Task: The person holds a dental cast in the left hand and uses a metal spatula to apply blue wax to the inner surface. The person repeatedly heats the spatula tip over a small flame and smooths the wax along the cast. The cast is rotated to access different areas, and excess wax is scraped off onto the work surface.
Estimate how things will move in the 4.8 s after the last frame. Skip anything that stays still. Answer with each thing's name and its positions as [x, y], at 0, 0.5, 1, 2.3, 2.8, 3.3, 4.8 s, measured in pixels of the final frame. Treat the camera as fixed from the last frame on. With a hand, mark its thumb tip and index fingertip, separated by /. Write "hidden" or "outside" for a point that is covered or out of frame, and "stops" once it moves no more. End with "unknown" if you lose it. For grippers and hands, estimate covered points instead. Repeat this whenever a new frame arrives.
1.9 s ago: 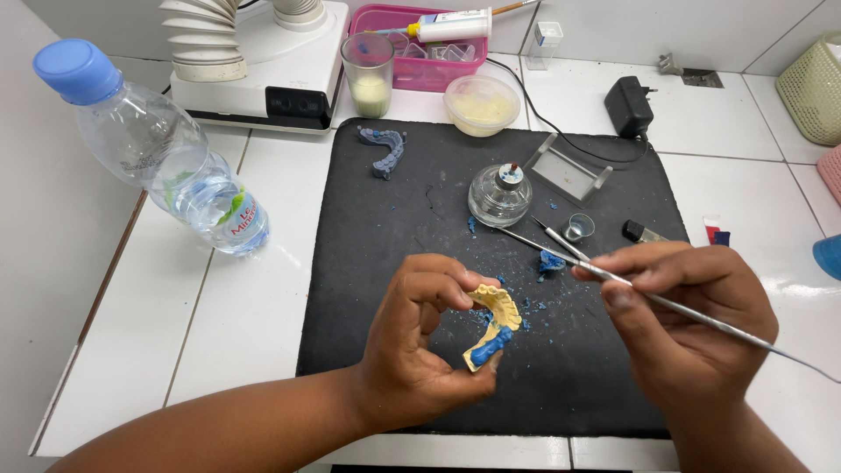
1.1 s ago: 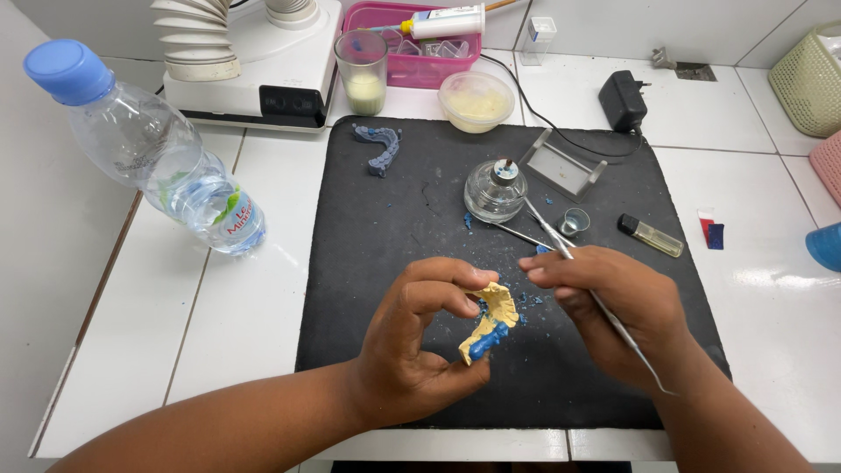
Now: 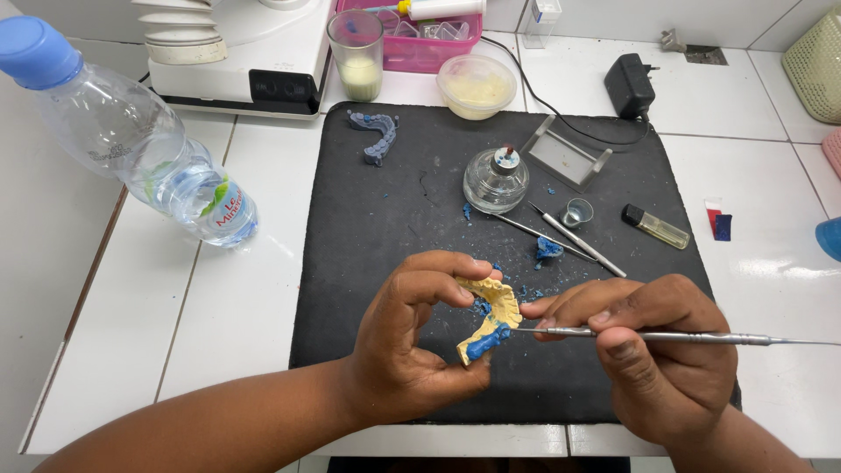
yellow dental cast with blue wax: [498, 317] [499, 319] [501, 319] [506, 323] [508, 323] [461, 241] [507, 335]
long metal wax spatula: [677, 336] [676, 339] [676, 338] [680, 322] [684, 316] [657, 237] [633, 222]
left hand: [487, 358]/[463, 296] [489, 361]/[465, 297] [491, 363]/[467, 301] [491, 366]/[474, 305] [494, 366]/[477, 305] [460, 281]/[421, 220] [486, 372]/[508, 314]
right hand: [620, 334]/[611, 328] [620, 334]/[605, 333] [616, 330]/[605, 333] [619, 321]/[608, 332] [632, 315]/[622, 327] [600, 243]/[593, 252] [596, 245]/[631, 259]

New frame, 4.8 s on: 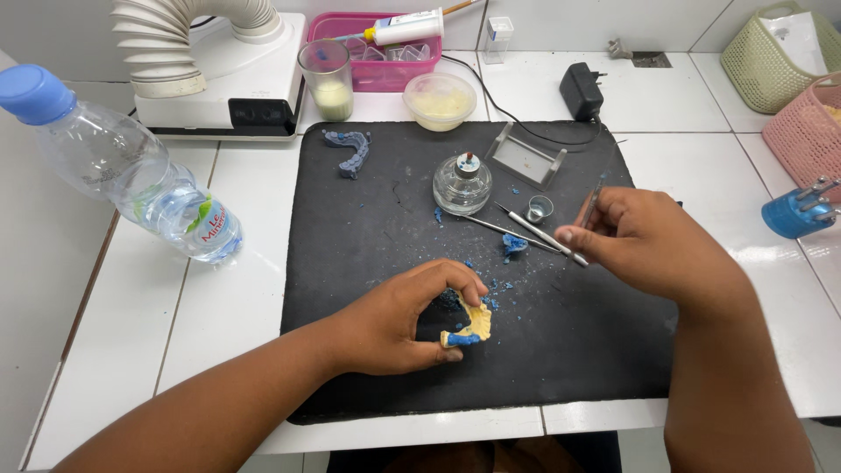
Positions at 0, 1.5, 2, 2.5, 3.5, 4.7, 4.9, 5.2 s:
yellow dental cast with blue wax: [476, 323] [478, 348] stops
long metal wax spatula: [590, 210] [616, 279] stops
drinking glass with pale liquid: [328, 81] [328, 81] [336, 62] [369, 69] outside outside [526, 300] [358, 63]
left hand: [458, 360]/[473, 302] [301, 217]/[227, 202] [365, 84]/[309, 65] [406, 101]/[341, 38] outside outside [552, 368]/[491, 202] [394, 78]/[330, 30]
right hand: [558, 234]/[592, 245] [586, 237]/[632, 256] [586, 227]/[625, 245] [578, 235]/[617, 249] [570, 246]/[612, 262] [571, 250]/[611, 269] [569, 248]/[608, 266] [564, 246]/[602, 263]

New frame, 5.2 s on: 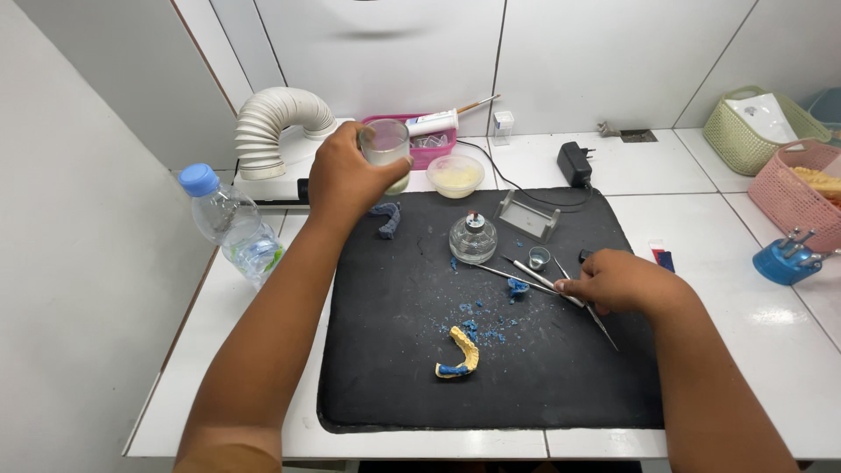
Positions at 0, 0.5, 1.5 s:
drinking glass with pale liquid: [386, 155] [378, 151] [373, 176]
left hand: [410, 163]/[370, 136] [397, 166]/[364, 153] [232, 226]/[134, 226]
right hand: [555, 287]/[592, 304] [554, 290]/[592, 305] [557, 251]/[582, 261]

